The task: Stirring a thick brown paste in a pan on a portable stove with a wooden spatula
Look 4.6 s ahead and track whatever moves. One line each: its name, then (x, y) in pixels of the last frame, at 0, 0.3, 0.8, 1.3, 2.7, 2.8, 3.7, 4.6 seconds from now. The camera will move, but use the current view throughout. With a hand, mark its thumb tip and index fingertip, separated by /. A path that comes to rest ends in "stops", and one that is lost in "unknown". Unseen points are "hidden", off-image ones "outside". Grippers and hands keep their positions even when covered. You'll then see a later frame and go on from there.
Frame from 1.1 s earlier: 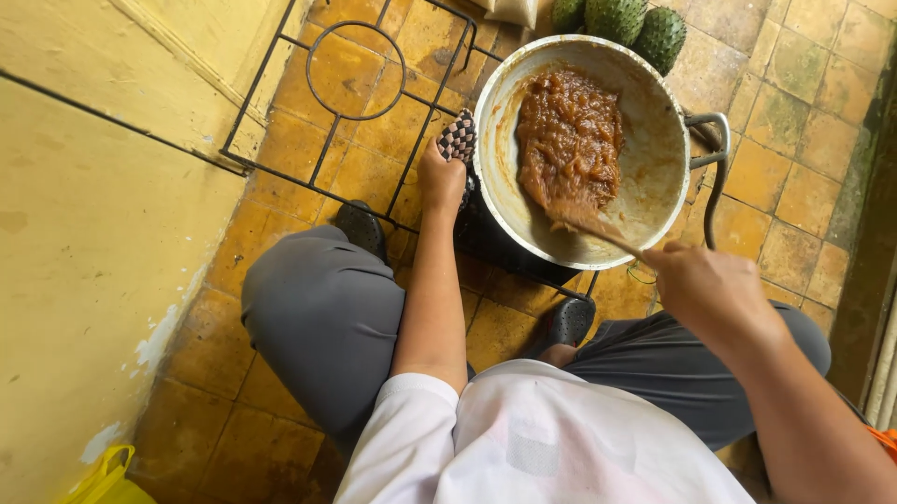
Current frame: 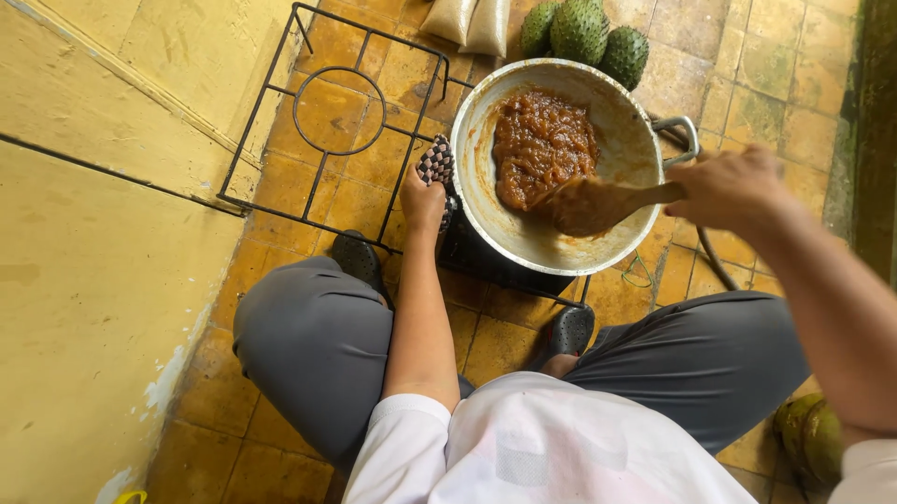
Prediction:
wooden spatula: (621, 202) (664, 191) (642, 157) (570, 120) (674, 160) (671, 150) (534, 208) (635, 183)
right hand: (669, 195)/(680, 197) (732, 199)/(756, 206) (680, 193)/(699, 176) (624, 115)/(624, 113) (728, 182)/(742, 152) (722, 168)/(738, 145) (559, 233)/(565, 249) (664, 209)/(633, 229)

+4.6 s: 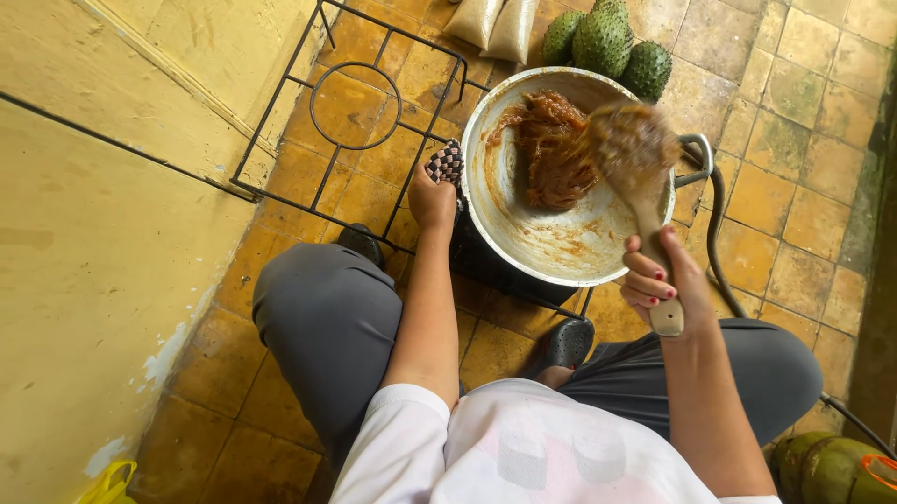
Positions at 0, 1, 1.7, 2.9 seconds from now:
wooden spatula: (642, 196) (691, 197) (579, 226) (665, 175)
right hand: (669, 224)/(636, 241) (739, 230)/(780, 236) (599, 254)/(618, 263) (684, 213)/(647, 236)

